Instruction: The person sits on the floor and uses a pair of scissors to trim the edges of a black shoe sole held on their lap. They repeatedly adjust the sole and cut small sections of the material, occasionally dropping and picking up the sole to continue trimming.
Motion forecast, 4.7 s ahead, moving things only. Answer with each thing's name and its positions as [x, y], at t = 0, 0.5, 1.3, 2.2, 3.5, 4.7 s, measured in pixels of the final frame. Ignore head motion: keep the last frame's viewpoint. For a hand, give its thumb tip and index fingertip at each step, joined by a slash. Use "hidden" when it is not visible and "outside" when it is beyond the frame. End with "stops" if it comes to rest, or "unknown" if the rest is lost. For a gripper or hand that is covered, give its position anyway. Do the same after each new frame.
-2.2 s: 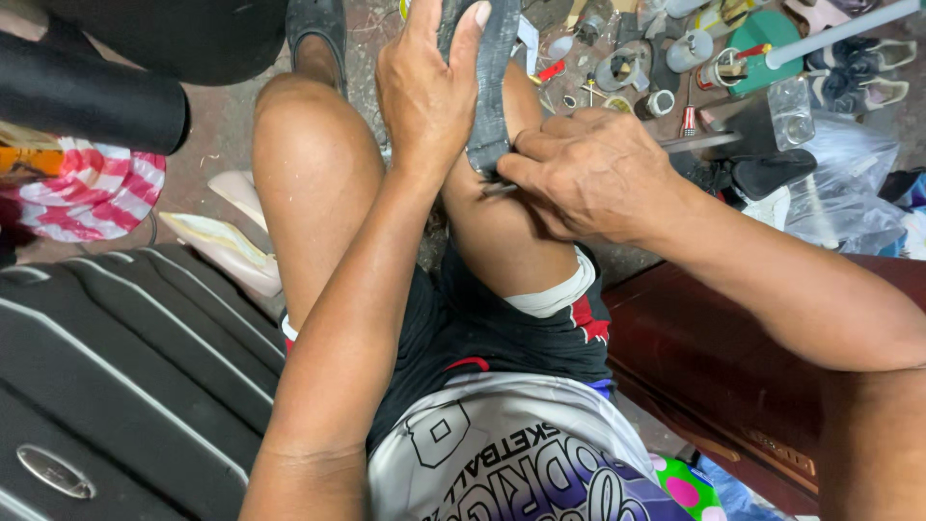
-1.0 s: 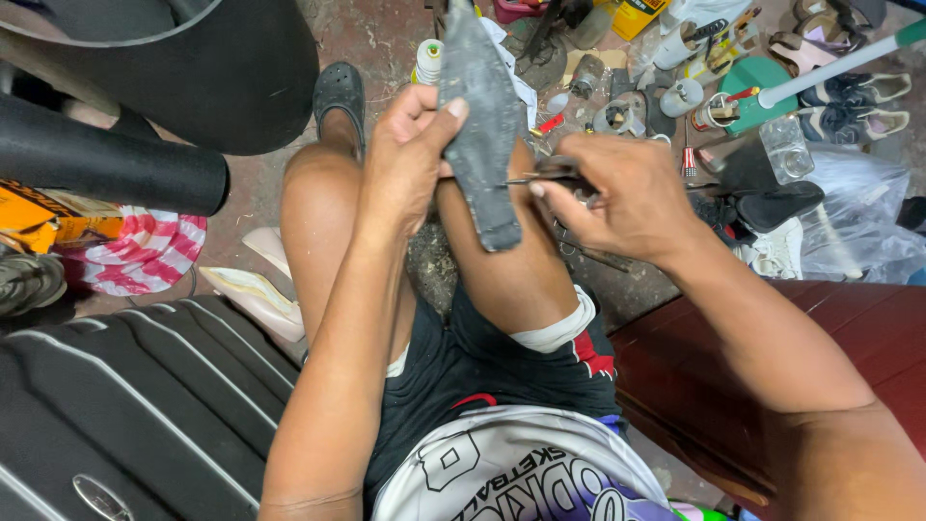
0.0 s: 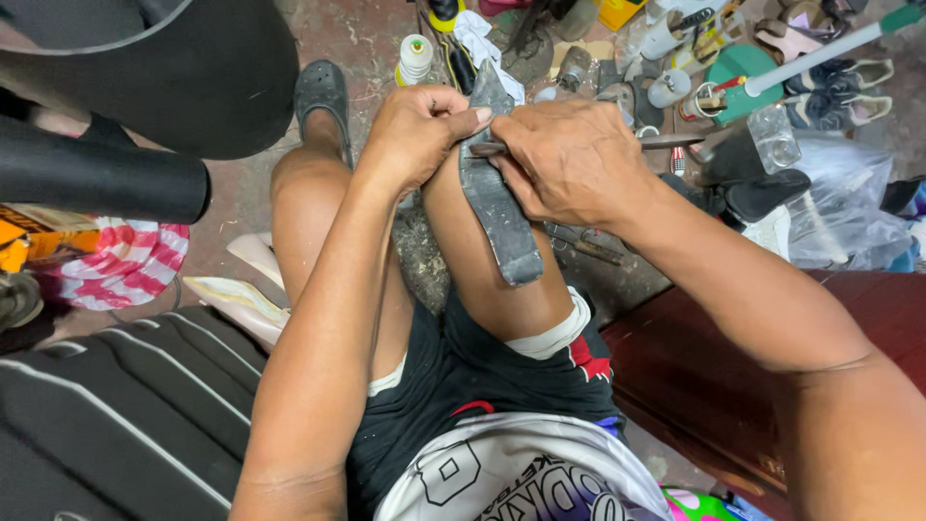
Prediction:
black pointed shoe sole: [489, 177] [487, 183] [491, 185] [488, 147] [493, 155] [491, 175]
metal scissors: [572, 145] [573, 153] [573, 148] [575, 178] [577, 163] [566, 164]
right hand: [504, 168]/[512, 141] [494, 157]/[512, 135] [497, 166]/[508, 136] [506, 182]/[526, 162] [499, 175]/[507, 152] [491, 174]/[500, 152]

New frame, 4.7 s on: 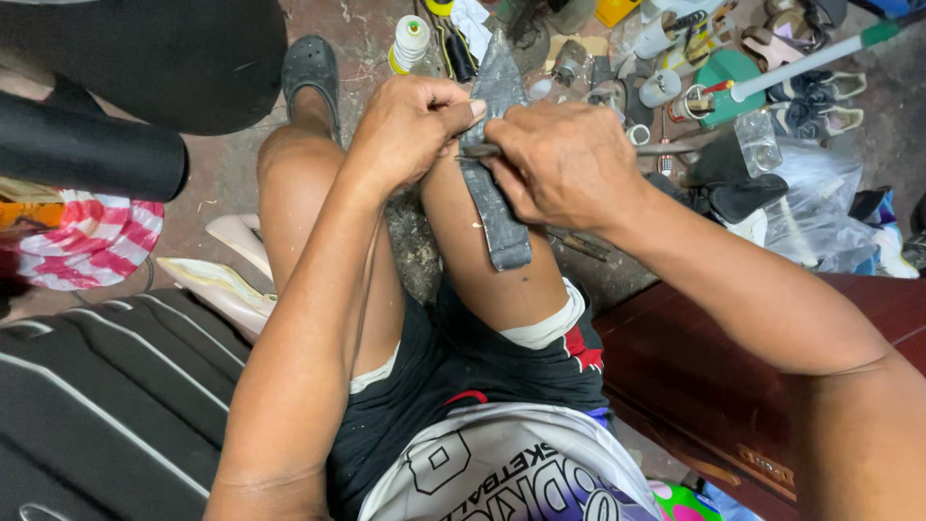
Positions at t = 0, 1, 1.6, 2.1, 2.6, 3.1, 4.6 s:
black pointed shoe sole: [488, 162] [479, 156] [493, 127] [488, 124] [500, 100] [496, 81] [492, 85]
metal scissors: [567, 151] [574, 149] [564, 150] [577, 147] [574, 174] [576, 158] [577, 152]
left hand: [471, 112]/[465, 123] [480, 98]/[455, 113] [485, 102]/[470, 101] [479, 93]/[462, 93] [481, 102]/[473, 93] [494, 109]/[486, 65] [488, 79]/[481, 35]
right hand: [490, 160]/[500, 137] [496, 171]/[506, 146] [505, 163]/[524, 143] [504, 168]/[519, 146] [505, 181]/[523, 166] [505, 167]/[525, 150] [508, 167]/[522, 142]

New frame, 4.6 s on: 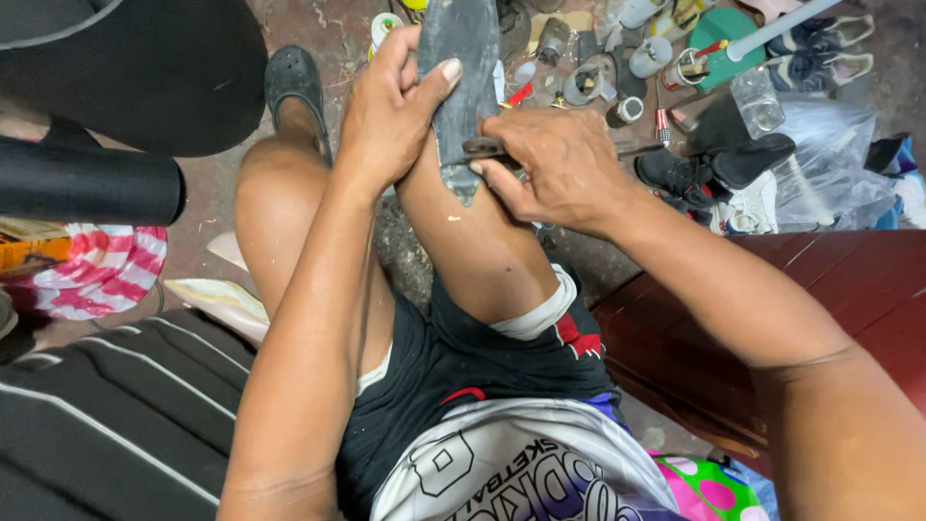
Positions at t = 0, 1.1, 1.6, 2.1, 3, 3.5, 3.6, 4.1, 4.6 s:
black pointed shoe sole: [464, 84] [466, 87] [471, 75] [428, 78] [446, 215] [442, 246] [440, 230] [452, 226] [473, 233]
metal scissors: [553, 148] [546, 128] [550, 149] [576, 124] [521, 159] [573, 102] [650, 61] [626, 163] [611, 174]
left hand: [460, 79]/[449, 34] [453, 115]/[434, 95] [467, 103]/[463, 61] [431, 119]/[437, 85] [416, 140]/[417, 109] [416, 162]/[438, 144] [435, 156]/[453, 149] [494, 156]/[501, 141] [499, 158]/[496, 147]
right hand: [485, 168]/[496, 141] [474, 156]/[479, 127] [473, 175]/[485, 152] [528, 97]/[545, 95] [453, 175]/[467, 117] [497, 99]/[534, 90] [537, 75]/[596, 58] [557, 156]/[586, 138] [551, 168]/[575, 159]

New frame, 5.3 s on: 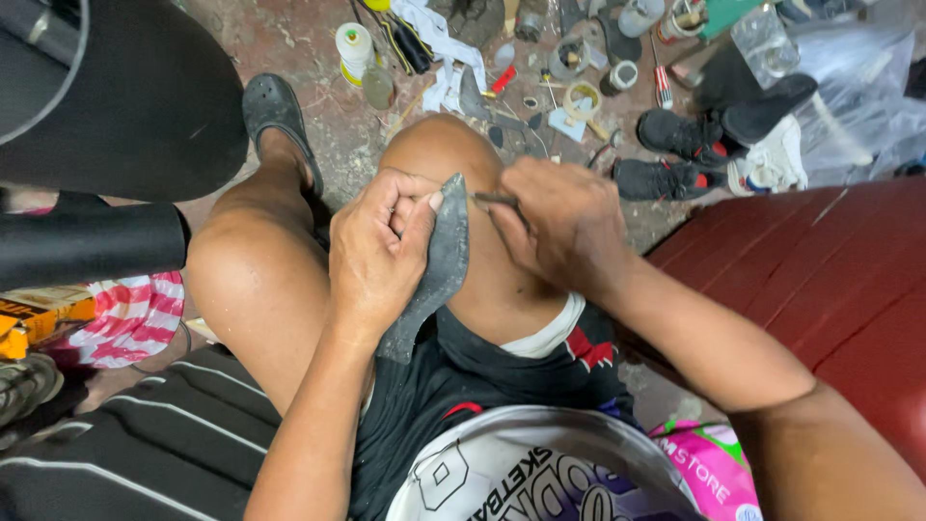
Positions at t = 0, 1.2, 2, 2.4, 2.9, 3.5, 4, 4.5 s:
black pointed shoe sole: [438, 268] [186, 266] [230, 230] stops
black pointed shoe sole: hidden [263, 217] [263, 217] [281, 215] [281, 231] [317, 197] [446, 278] [444, 275]
metal scissors: [550, 207] [626, 78] hidden hidden [607, 110] [535, 160] [495, 210] [521, 178]
left hand: [432, 196]/[428, 190] [118, 248]/[128, 246] [289, 216]/[295, 243] [320, 229]/[297, 249] [294, 234]/[299, 237] [358, 293]/[388, 266] [428, 255]/[421, 210] [430, 244]/[418, 218]
right hand: [488, 208]/[514, 199] [577, 108]/[591, 92] [598, 125]/[607, 124] [567, 120]/[572, 121] [573, 113]/[572, 103] [492, 171]/[488, 119] [452, 235]/[448, 173] [449, 179]/[467, 162]

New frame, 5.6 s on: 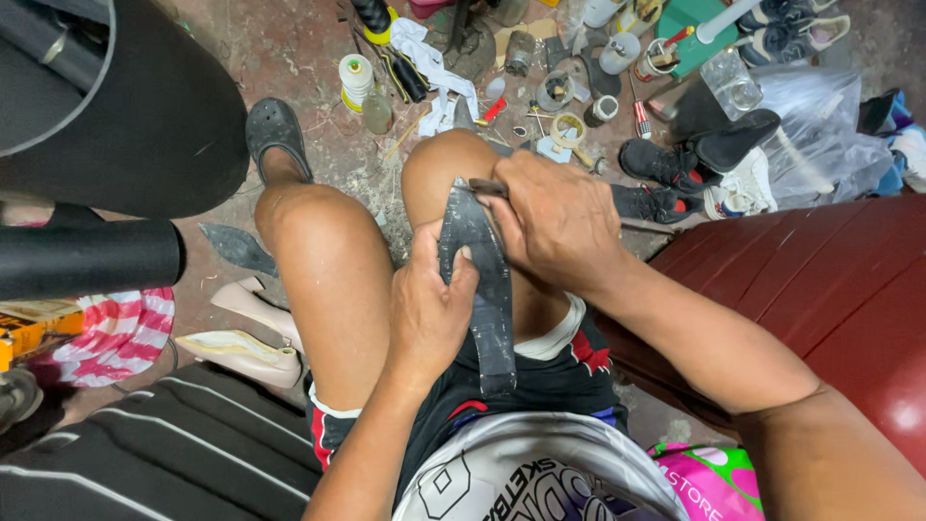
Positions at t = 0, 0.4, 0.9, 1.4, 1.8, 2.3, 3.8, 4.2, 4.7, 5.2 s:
black pointed shoe sole: [482, 281] [485, 283] [486, 282] [486, 282] [484, 284] [483, 285] [445, 308] [423, 314] [414, 314] [414, 313]
metal scissors: [557, 205] [558, 217] [559, 210] [558, 203] [558, 197] [558, 210] [565, 197] [571, 209] [572, 208] [567, 223]
left hand: [465, 250]/[453, 222] [469, 252]/[456, 222] [469, 255]/[456, 223] [468, 257]/[455, 223] [466, 253]/[455, 224] [464, 254]/[456, 224] [446, 239]/[449, 245] [441, 242]/[442, 249] [435, 242]/[433, 249] [435, 243]/[432, 251]
right hand: [484, 205]/[501, 190] [484, 203]/[499, 186] [484, 206]/[501, 188] [480, 202]/[497, 181] [481, 213]/[497, 189] [488, 212]/[507, 198] [498, 214]/[513, 197] [504, 222]/[516, 207] [502, 228]/[511, 206] [495, 229]/[509, 211]

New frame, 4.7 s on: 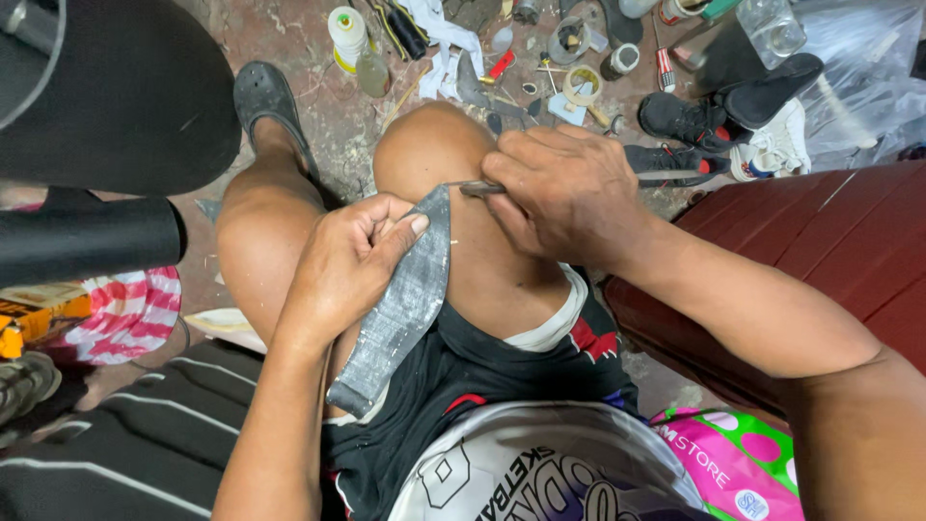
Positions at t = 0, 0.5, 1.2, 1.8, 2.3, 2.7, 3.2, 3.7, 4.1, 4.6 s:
black pointed shoe sole: [405, 298] [406, 297] [401, 297] [428, 254] [425, 226] [424, 230] [421, 223] [418, 223] [415, 210] [397, 186]
metal scissors: [572, 182] [565, 199] [560, 192] [565, 154] [541, 147] [544, 174] [544, 184] [544, 195] [528, 171] [530, 156]
left hand: [425, 221]/[424, 228] [425, 223]/[424, 231] [423, 224]/[428, 227] [408, 169]/[414, 172] [402, 149]/[401, 149] [399, 152]/[399, 152] [392, 148]/[391, 146] [383, 142]/[385, 141] [371, 131]/[375, 132] [351, 109]/[358, 121]
right hand: [496, 206]/[504, 182] [488, 207]/[501, 187] [485, 209]/[502, 190] [475, 166]/[498, 142] [471, 173]/[490, 158] [477, 186]/[498, 173] [467, 198]/[485, 183] [475, 221]/[490, 205] [462, 181]/[475, 162] [459, 173]/[474, 151]

